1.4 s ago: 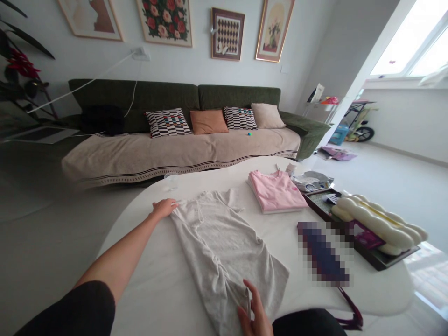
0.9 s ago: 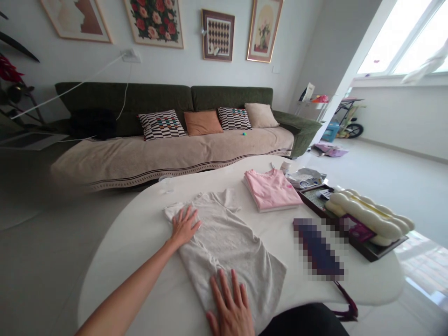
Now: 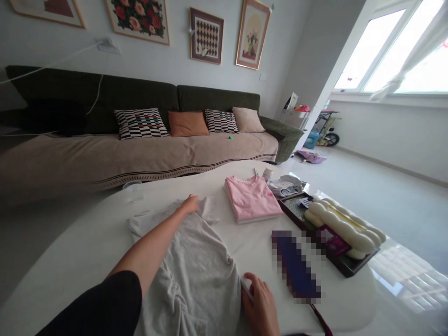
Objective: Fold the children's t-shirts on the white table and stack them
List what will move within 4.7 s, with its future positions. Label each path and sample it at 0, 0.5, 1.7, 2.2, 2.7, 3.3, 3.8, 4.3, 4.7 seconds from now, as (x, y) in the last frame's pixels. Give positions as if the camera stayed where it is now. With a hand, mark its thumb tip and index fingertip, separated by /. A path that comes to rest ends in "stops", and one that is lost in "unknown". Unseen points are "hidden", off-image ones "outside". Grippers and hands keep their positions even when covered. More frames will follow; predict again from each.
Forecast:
light grey t-shirt with blue lettering: (193, 269) (183, 284) (183, 290) (181, 287) (183, 283) (181, 285) (180, 289) (179, 280) (179, 268)
left hand: (203, 201)/(202, 198) (170, 213)/(175, 209) (162, 224)/(170, 212) (173, 208)/(180, 200) (183, 206)/(182, 207) (183, 207)/(181, 204) (173, 213)/(172, 210) (191, 224)/(189, 210) unknown
right hand: (245, 290)/(244, 279) (240, 323)/(229, 318) outside/(219, 322) outside/(218, 321) outside/(227, 297) outside/(224, 309) outside/(218, 321) (194, 321)/(206, 278) (184, 333)/(205, 280)

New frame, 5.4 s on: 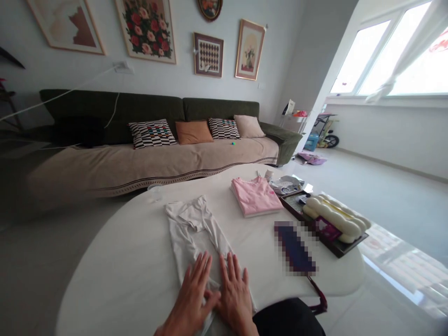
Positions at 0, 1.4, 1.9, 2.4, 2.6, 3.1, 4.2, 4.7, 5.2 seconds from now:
light grey t-shirt with blue lettering: (202, 250) (181, 318) (186, 280) (188, 278) (187, 277) (185, 276) (184, 280) (184, 288) (184, 309)
left hand: (215, 292)/(213, 260) outside (170, 248)/(170, 251) (166, 243)/(167, 239) (161, 244)/(166, 234) (165, 241)/(164, 245) (183, 257)/(182, 239) (185, 271)/(182, 249) (163, 264)/(164, 256)
right hand: (212, 290)/(222, 258) outside (202, 243)/(201, 246) (205, 237)/(205, 242) (205, 237)/(205, 242) (205, 236)/(208, 242) (191, 255)/(194, 237) (189, 267)/(195, 246) (204, 256)/(208, 251)

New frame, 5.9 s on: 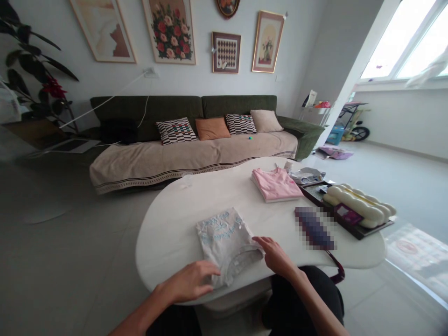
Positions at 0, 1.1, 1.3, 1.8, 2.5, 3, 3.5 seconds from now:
light grey t-shirt with blue lettering: (227, 245) (233, 245) (235, 245) (235, 248) (265, 207) (278, 182) (273, 180)
left hand: (211, 284)/(224, 277) (259, 262)/(260, 261) (232, 246)/(228, 230) (215, 258)/(209, 240) (254, 203)/(250, 197) (262, 199)/(257, 197) (235, 223)/(234, 227)
right hand: (271, 255)/(253, 238) (256, 229)/(250, 223) (241, 246)/(241, 231) (258, 255)/(264, 242) (281, 205)/(280, 202) (292, 188)/(296, 192) (281, 187)/(281, 187)

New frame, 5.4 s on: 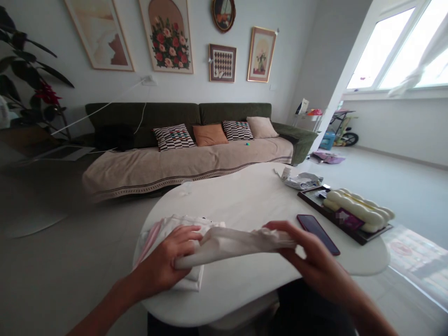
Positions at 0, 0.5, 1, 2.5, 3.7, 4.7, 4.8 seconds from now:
plain white t-shirt: (234, 243) (265, 264) (302, 291) (252, 226) (249, 226) (251, 231) (251, 232)

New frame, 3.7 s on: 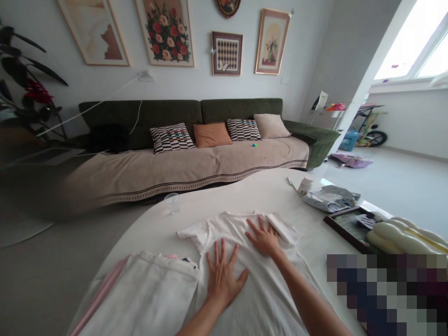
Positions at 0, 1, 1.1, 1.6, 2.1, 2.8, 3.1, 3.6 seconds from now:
right hand: (248, 233)/(251, 220) (257, 212)/(253, 212) (255, 213)/(251, 213) (228, 216)/(231, 212) (247, 216)/(251, 218) (258, 215)/(256, 215) (254, 211)/(252, 206) (256, 220)/(260, 210)

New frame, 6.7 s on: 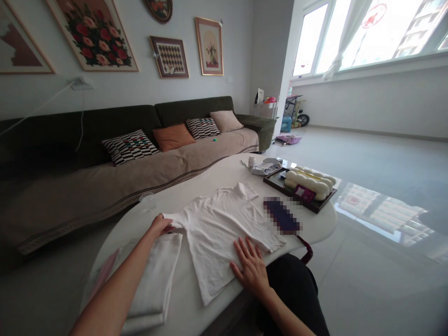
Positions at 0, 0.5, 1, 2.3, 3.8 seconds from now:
plain white t-shirt: (225, 233) (226, 230) (231, 229) (240, 226) (233, 233)
left hand: (174, 218)/(173, 219) (169, 230)/(164, 219) (178, 210)/(176, 202) unknown

